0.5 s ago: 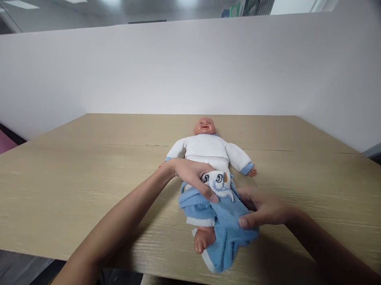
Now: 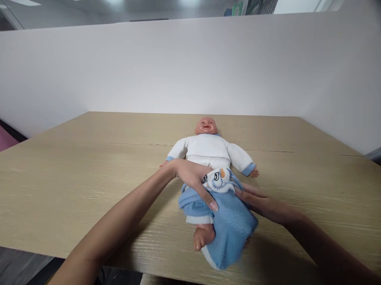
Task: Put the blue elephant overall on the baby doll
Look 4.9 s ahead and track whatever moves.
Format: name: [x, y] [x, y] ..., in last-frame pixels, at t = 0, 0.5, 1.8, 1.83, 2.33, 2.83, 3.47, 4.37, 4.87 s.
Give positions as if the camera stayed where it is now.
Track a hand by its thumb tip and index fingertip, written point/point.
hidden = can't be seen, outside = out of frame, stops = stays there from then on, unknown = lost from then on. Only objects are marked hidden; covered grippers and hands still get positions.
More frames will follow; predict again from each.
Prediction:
blue elephant overall: [220, 214] [221, 207] [231, 206] [231, 206] [224, 200] [230, 209] [241, 228] [233, 227] [234, 232]
baby doll: [208, 156] [208, 156] [208, 156] [208, 156] [208, 156] [208, 156] [208, 156] [207, 164] [207, 165]
left hand: [208, 214]/[226, 211] [211, 216]/[225, 212] [216, 216]/[226, 211] [216, 218]/[227, 213] [215, 207]/[227, 199] [230, 211]/[237, 203] [243, 225]/[236, 198] [230, 221]/[233, 200] [228, 227]/[233, 198]
right hand: [234, 191]/[217, 189] [237, 196]/[229, 200] [271, 227]/[229, 211] [271, 225]/[227, 209] [258, 226]/[235, 210] [237, 209]/[235, 195] [254, 236]/[253, 223] [239, 239]/[243, 227] [251, 246]/[248, 236]

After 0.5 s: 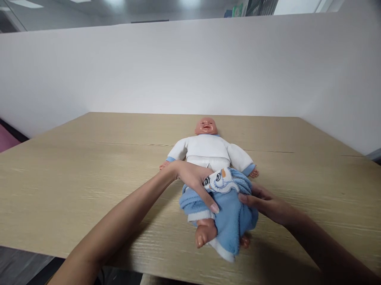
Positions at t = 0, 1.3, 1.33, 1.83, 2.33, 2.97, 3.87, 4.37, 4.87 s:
blue elephant overall: [221, 207] [231, 207] [231, 206] [224, 200] [230, 209] [242, 228] [234, 228] [234, 232] [231, 237]
baby doll: [208, 156] [208, 156] [208, 156] [208, 156] [208, 156] [208, 156] [207, 164] stops
left hand: [211, 216]/[225, 212] [216, 216]/[226, 211] [216, 218]/[227, 213] [215, 207]/[227, 199] [230, 211]/[237, 203] [243, 225]/[236, 198] [230, 222]/[233, 200] [228, 227]/[233, 198] [226, 234]/[227, 200]
right hand: [237, 196]/[229, 200] [271, 227]/[229, 212] [271, 225]/[228, 209] [258, 227]/[235, 210] [237, 209]/[235, 195] [254, 236]/[253, 223] [239, 239]/[243, 227] [251, 246]/[249, 237] unknown

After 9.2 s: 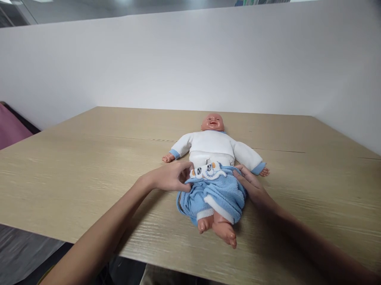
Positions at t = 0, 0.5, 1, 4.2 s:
blue elephant overall: [212, 193] [216, 189] [213, 181] [211, 174]
left hand: [190, 189]/[189, 179] [193, 178]/[195, 175] [194, 164]/[196, 160] [187, 157]/[193, 154]
right hand: [234, 170]/[231, 174] [234, 170]/[231, 174] [236, 167]/[234, 169] [235, 153]/[224, 153]

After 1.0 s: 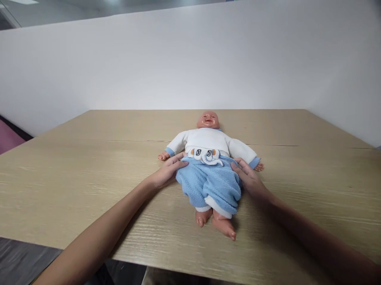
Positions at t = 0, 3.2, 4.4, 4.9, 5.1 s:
baby doll: [208, 154] [206, 159] stops
left hand: [190, 163]/[191, 159] [182, 156]/[189, 153] unknown
right hand: [231, 163]/[230, 166] [230, 150]/[220, 150] [226, 152]/[228, 156] [227, 168]/[225, 164] [226, 169]/[220, 158]

